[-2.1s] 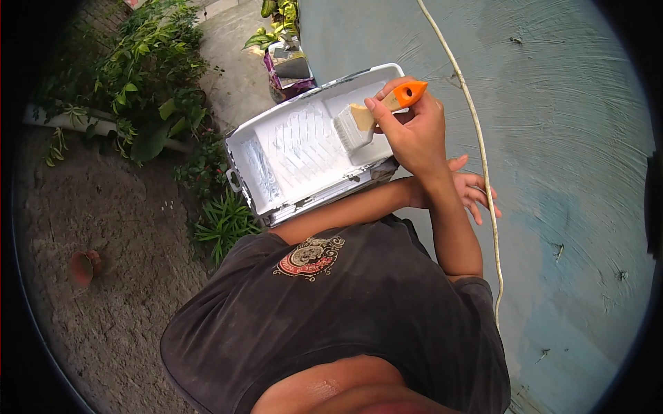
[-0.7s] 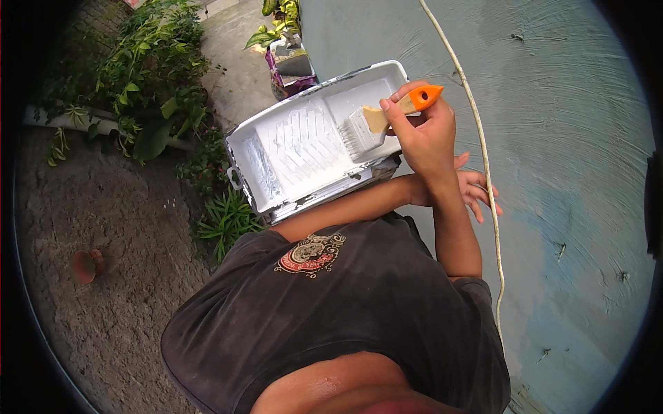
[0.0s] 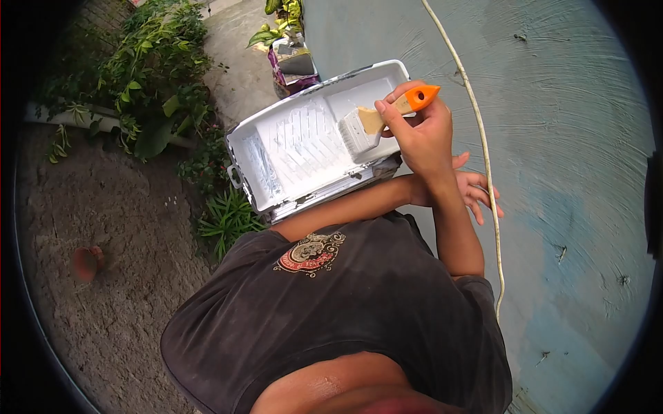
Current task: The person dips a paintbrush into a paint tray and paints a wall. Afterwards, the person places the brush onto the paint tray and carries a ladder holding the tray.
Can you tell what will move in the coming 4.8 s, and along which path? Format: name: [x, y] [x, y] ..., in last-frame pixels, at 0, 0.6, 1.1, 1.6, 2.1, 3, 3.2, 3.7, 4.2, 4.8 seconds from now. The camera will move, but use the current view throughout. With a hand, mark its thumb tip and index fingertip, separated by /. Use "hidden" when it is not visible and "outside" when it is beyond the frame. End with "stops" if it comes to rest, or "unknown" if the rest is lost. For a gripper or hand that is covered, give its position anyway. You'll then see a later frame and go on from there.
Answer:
paintbrush with orange-tipped handle: [380, 116] [384, 99] [376, 102] [375, 104] [383, 101] [377, 104] [385, 102] [379, 108] [377, 109] [386, 110]
right hand: [380, 104]/[391, 98] [386, 89]/[398, 84] [374, 92]/[385, 86] [374, 96]/[384, 88] [387, 89]/[396, 87] [378, 92]/[387, 86] [387, 90]/[395, 86] [381, 96]/[390, 90] [377, 98]/[386, 91] [390, 96]/[399, 91]

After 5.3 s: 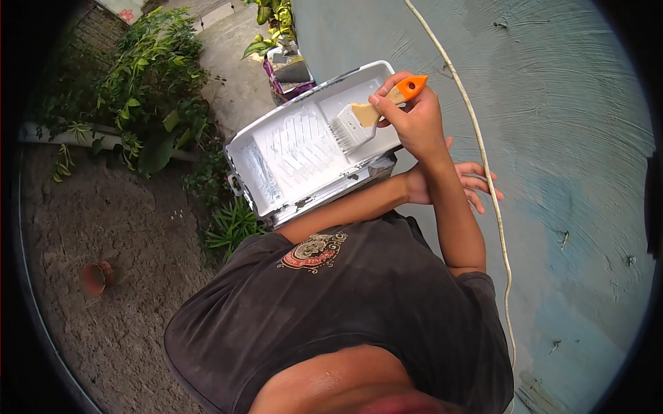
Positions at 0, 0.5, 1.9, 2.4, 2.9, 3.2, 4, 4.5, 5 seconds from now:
paintbrush with orange-tipped handle: [373, 111] [403, 102] hidden [594, 367] [582, 363] hidden [561, 363] [574, 363] [523, 321]
long white cable: [490, 182] [490, 183] [497, 233] [501, 248] stops
right hand: [372, 99]/[381, 92] [430, 90]/[434, 84] unknown

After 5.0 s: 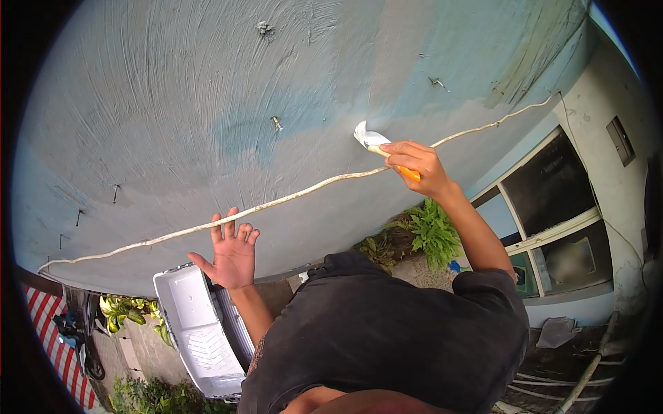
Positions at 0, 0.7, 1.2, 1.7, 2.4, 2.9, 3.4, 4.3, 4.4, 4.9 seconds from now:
paintbrush with orange-tipped handle: [383, 151] [368, 155] [374, 57] [328, 163] [315, 149] [331, 127] [311, 117] [310, 151] [314, 154] [260, 155]
long white cable: [298, 194] [289, 198] [282, 200] [278, 203] [271, 206] [264, 208] [264, 209] [263, 210] [263, 209] [257, 212]
right hand: [393, 163]/[392, 160] [378, 168]/[373, 165] [380, 84]/[376, 78] [336, 167]/[332, 164] [330, 173]/[322, 166] [346, 122]/[343, 120] [321, 125]/[316, 117] [322, 174]/[311, 168] [325, 174]/[315, 170] [275, 165]/[264, 161]

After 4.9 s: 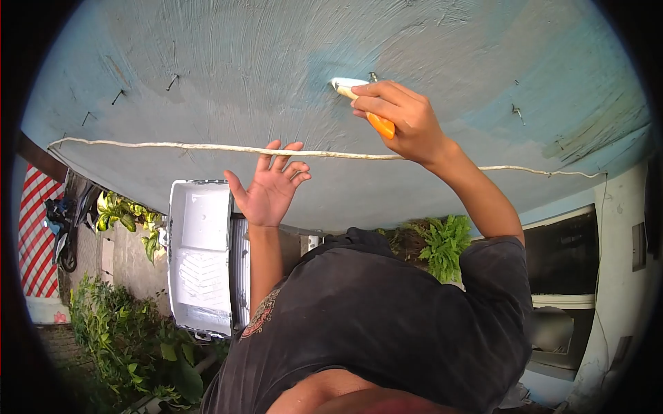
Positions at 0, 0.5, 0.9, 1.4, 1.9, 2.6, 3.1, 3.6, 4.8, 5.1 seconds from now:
paintbrush with orange-tipped handle: [356, 99] [337, 125] [353, 51] [357, 126] [443, 64] [362, 81] [357, 104] [340, 107] [325, 134] [319, 67]
long white cable: [321, 154] [313, 153] [311, 153] [310, 154] [318, 154] [317, 154] [315, 153] [316, 154] [298, 157] [290, 157]
right hand: [366, 115]/[360, 107] [341, 148]/[334, 140] [355, 78]/[351, 72] [365, 139]/[360, 132] [448, 92]/[451, 84] [375, 107]/[369, 96] [358, 115]/[359, 106] [353, 124]/[345, 116] [335, 148]/[326, 141] [330, 79]/[320, 74]

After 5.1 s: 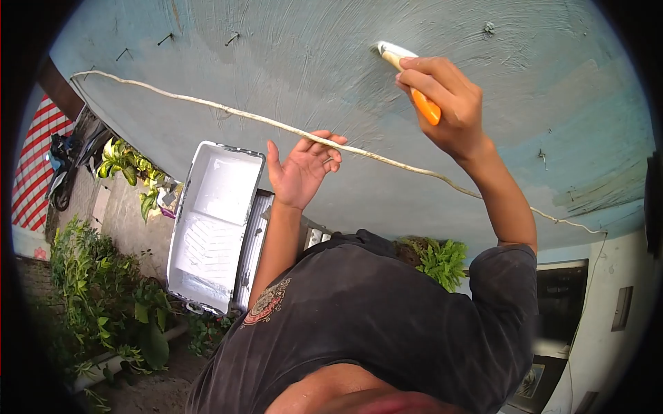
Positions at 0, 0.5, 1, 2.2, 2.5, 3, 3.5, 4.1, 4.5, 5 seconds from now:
paintbrush with orange-tipped handle: [402, 70] [356, 129] [388, 20] [338, 114] [349, 124] [363, 195] [380, 106] [345, 116] [347, 158] [385, 140]
long white cable: [338, 146] [326, 145] [324, 141] [312, 143] [317, 140] [329, 130] [335, 144] [333, 148] [339, 151] [345, 160]
left hand: [263, 142]/[327, 130] [260, 142]/[319, 133] [258, 142]/[316, 127] [254, 144]/[301, 130] [258, 144]/[302, 128] [254, 140]/[304, 112] [230, 167]/[288, 112] [267, 161]/[291, 116] [256, 167]/[289, 121] [244, 178]/[283, 129]
right hand: [407, 85]/[404, 77] [358, 146]/[353, 139] [387, 52]/[379, 41] [345, 131]/[336, 126] [353, 134]/[350, 127] [376, 206]/[374, 199] [367, 137]/[363, 129] [343, 138]/[336, 128] [350, 177]/[340, 170] [380, 159]/[376, 154]

